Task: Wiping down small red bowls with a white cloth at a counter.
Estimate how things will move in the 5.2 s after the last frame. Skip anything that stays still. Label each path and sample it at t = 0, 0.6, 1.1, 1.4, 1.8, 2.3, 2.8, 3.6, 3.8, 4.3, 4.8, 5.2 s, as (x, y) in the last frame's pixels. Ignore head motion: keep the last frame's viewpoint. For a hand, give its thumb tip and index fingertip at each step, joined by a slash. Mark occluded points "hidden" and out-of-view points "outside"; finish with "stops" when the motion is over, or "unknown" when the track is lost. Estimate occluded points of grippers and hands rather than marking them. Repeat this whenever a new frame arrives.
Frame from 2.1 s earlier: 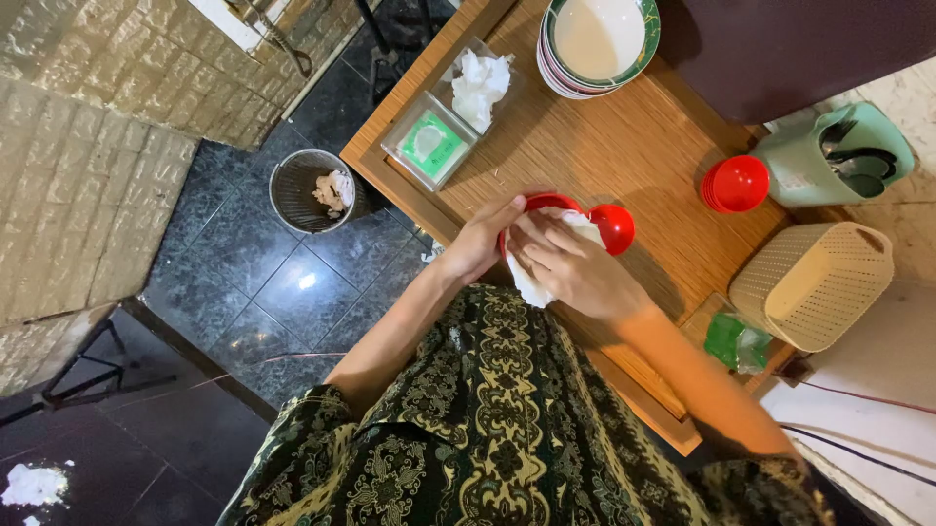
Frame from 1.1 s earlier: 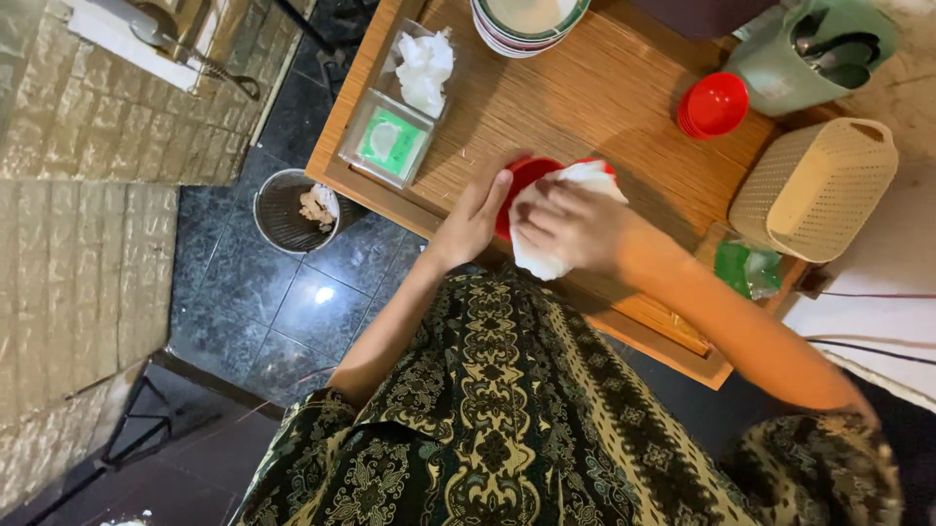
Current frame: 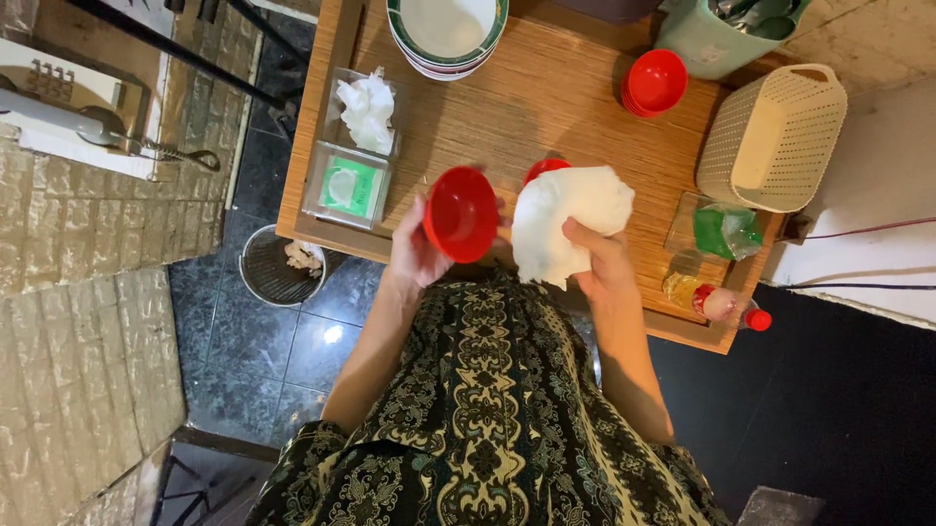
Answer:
small red bowl: (462, 213) (491, 184) (492, 201) (458, 214) (441, 206) (444, 216) (441, 229) (442, 225) (433, 197) (458, 212) (475, 183) (470, 211)
white cloth: (567, 219) (568, 223) (536, 213) (479, 231) (454, 240) (458, 221) (444, 245) (463, 238) (465, 247) (524, 192) (530, 224) (514, 232)
left hand: (421, 179)/(480, 168) (457, 199)/(470, 200) (468, 228)/(474, 227) (454, 230)/(462, 230) (442, 228)/(449, 227) (437, 226)/(447, 226) (410, 209)/(438, 228) (399, 182)/(423, 209) (380, 173)/(404, 195) (409, 202)/(428, 178) (457, 222)/(457, 174) (426, 201)/(451, 195)
right hand: (562, 227)/(578, 188) (547, 233)/(565, 189) (505, 228)/(514, 199) (479, 284)/(460, 204) (445, 248)/(426, 204) (447, 232)/(434, 181) (435, 262)/(427, 207) (469, 301)/(446, 200) (450, 258)/(446, 210) (507, 198)/(519, 154) (497, 232)/(546, 158) (487, 254)/(507, 176)

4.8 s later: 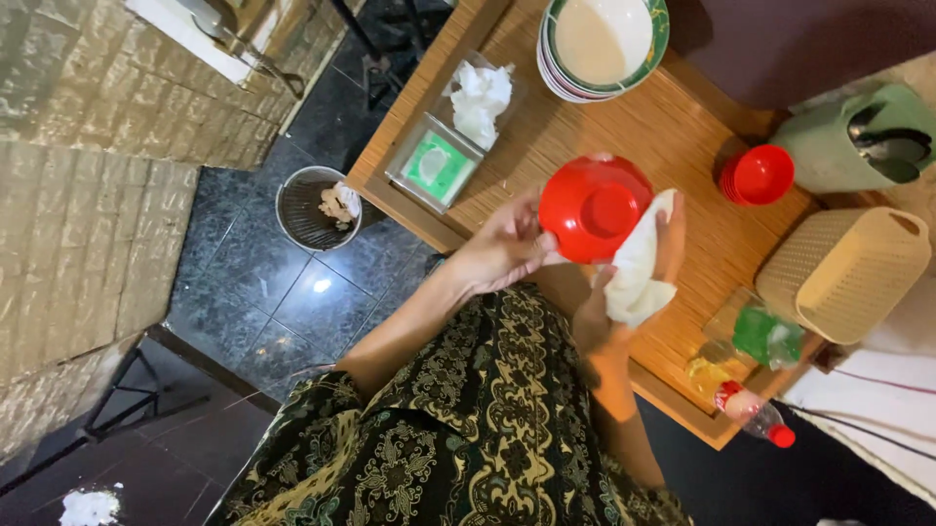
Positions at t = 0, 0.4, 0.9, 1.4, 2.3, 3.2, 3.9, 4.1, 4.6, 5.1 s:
small red bowl: (594, 209) (570, 232) (565, 249) (567, 208) (589, 204) (579, 209) (563, 239) (573, 231) (578, 230) (594, 224)
white cloth: (639, 266) (623, 267) (631, 264) (608, 269) (643, 252) (645, 266) (601, 271) (590, 259) (570, 270) (573, 261)
left hand: (564, 239)/(577, 194) (533, 208)/(553, 210) (542, 275)/(572, 230) (528, 230)/(545, 211) (572, 245)/(575, 211) (571, 259)/(557, 239) (562, 299)/(577, 165) (561, 286)/(577, 184) (555, 223)/(590, 208) (539, 224)/(588, 202)
right hand: (608, 263)/(675, 210) (596, 280)/(627, 213) (610, 263)/(632, 210) (574, 288)/(615, 223) (625, 243)/(660, 211) (652, 264)/(694, 263) (604, 287)/(601, 236) (574, 271)/(576, 269) (555, 285)/(547, 240) (557, 254)/(562, 215)

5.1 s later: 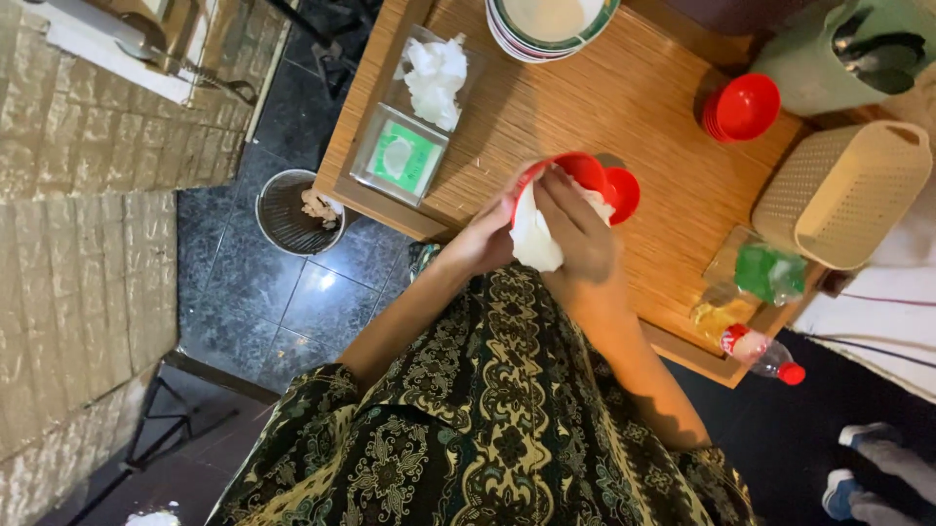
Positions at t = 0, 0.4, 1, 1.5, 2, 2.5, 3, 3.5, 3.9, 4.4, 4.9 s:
small red bowl: (566, 183) (549, 221) (530, 220) (549, 188) (530, 198) (528, 206) (467, 175) (508, 178) (524, 178) (519, 184) (506, 173)
white cloth: (546, 226) (565, 246) (538, 251) (533, 228) (530, 241) (561, 244) (595, 199) (614, 200) (612, 195) (524, 224) (582, 192)
left hand: (508, 192)/(557, 160) (528, 170)/(574, 201) (517, 172)/(554, 202) (524, 147)/(553, 186) (522, 140)/(570, 176) (515, 184)/(550, 183) (422, 163)/(487, 137) (451, 173)/(479, 168) (504, 221)/(510, 203) (508, 214)/(512, 215) (488, 195)/(497, 184)
right hand: (529, 221)/(526, 180) (528, 254)/(522, 239) (519, 252)/(498, 231) (517, 236)/(514, 203) (507, 249)/(496, 236) (583, 279)/(526, 242) (590, 210)/(624, 160) (607, 199)/(642, 162) (571, 210)/(624, 169) (494, 220)/(488, 198) (552, 228)/(590, 191)

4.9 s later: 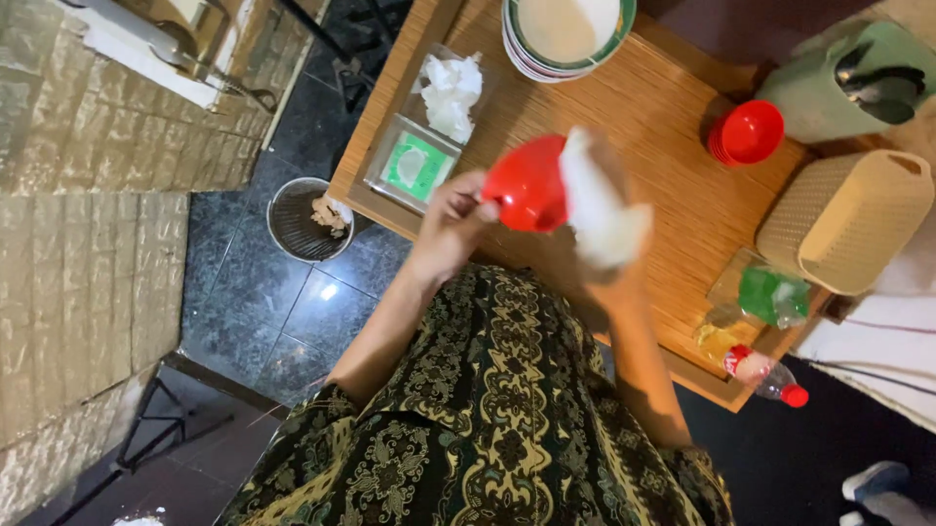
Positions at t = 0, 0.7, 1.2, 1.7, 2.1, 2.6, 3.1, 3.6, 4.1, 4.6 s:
small red bowl: (528, 183) (548, 171) (537, 163) (518, 170) (515, 168) (516, 170) (534, 186) (557, 205) (546, 207) (544, 197)
white cloth: (598, 206) (564, 249) (555, 231) (623, 195) (619, 212) (626, 206) (621, 217) (590, 219) (599, 207) (582, 239)
left hand: (509, 203)/(518, 193) (528, 208)/(531, 201) (531, 200)/(533, 192) (488, 183)/(501, 171) (470, 186)/(490, 171) (470, 188)/(493, 174) (506, 212)/(518, 190) (548, 246)/(562, 222) (525, 225)/(537, 224) (497, 186)/(511, 197)
right hand: (566, 240)/(606, 205) (558, 230)/(571, 204) (548, 229)/(567, 184) (596, 195)/(655, 178) (606, 208)/(662, 194) (625, 215)/(667, 197) (555, 221)/(619, 187) (544, 202)/(616, 150) (559, 222)/(584, 145) (568, 264)/(587, 193)

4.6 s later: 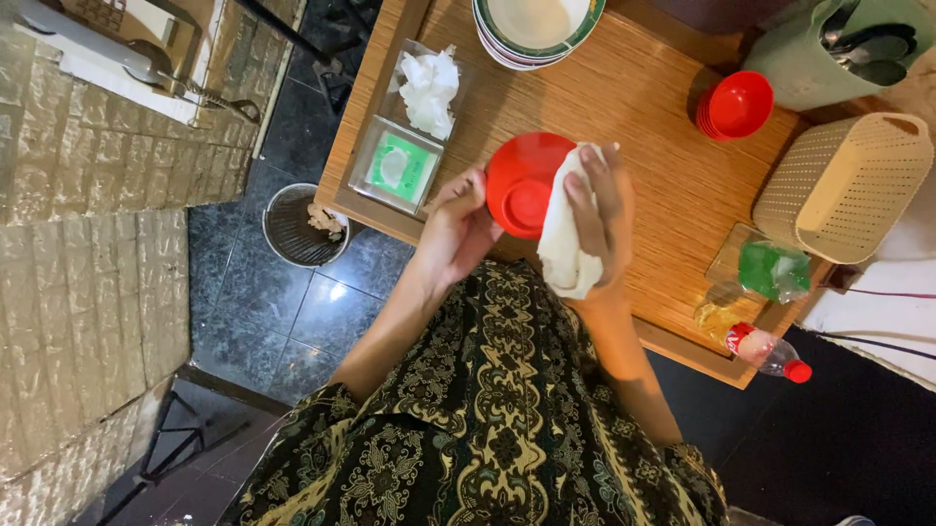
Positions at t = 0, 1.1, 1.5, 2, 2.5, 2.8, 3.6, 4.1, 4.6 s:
small red bowl: (529, 186) (468, 247) (514, 190) (578, 197) (609, 181) (599, 185) (500, 206) (488, 252) (538, 200)
white cloth: (566, 226) (554, 256) (565, 225) (577, 244) (578, 244) (594, 251) (560, 248) (565, 236) (600, 241)
left hand: (480, 177)/(496, 188) (460, 236)/(488, 191) (482, 227)/(489, 203) (523, 225)/(525, 189) (527, 207)/(531, 169) (521, 217)/(528, 174) (480, 179)/(501, 175) (494, 204)/(520, 199) (527, 216)/(537, 190)
right hand: (554, 253)/(569, 179) (535, 275)/(552, 199) (551, 229)/(576, 163) (561, 242)/(612, 190) (568, 249)/(606, 199) (575, 261)/(623, 205) (560, 211)/(547, 209) (557, 242)/(525, 189) (551, 223)/(619, 188)

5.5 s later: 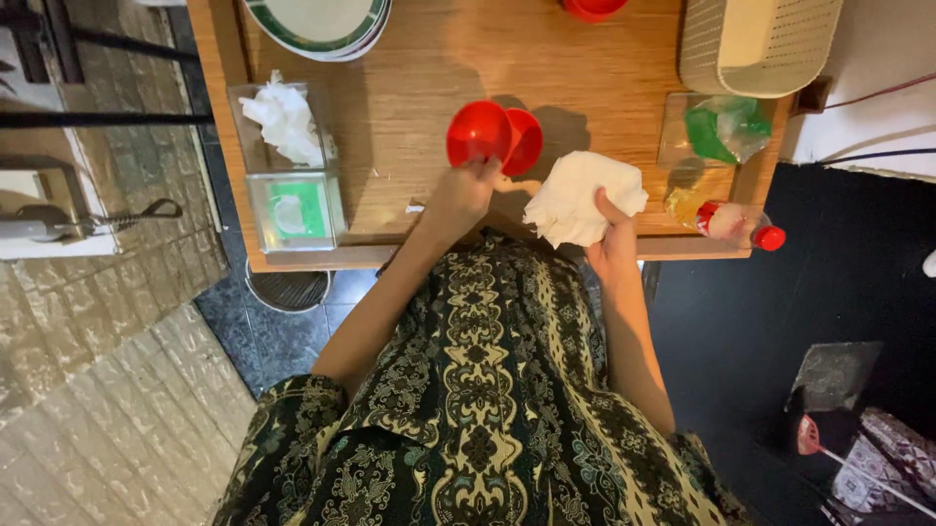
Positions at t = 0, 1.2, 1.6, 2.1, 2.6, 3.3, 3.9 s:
small red bowl: (480, 136) (491, 154) stops
small red bowl: (595, 4) (595, 4) (586, 12) (572, 22) (444, 155) (306, 280) (282, 307)
white cloth: (584, 196) (594, 146) (595, 145) (611, 144) (555, 176) (426, 226) (400, 275)
left hand: (495, 181)/(498, 167) (546, 46)/(541, 47) (534, 29)/(537, 5) (525, 20)/(530, 13) (429, 170)/(421, 134) (388, 240)/(370, 184) (342, 241)/(357, 216)
right hand: (597, 182)/(598, 170) (605, 138)/(615, 119) (606, 135)/(600, 122) (625, 138)/(616, 124) (553, 169)/(575, 143) (440, 252)/(422, 211) (384, 283)/(358, 272)

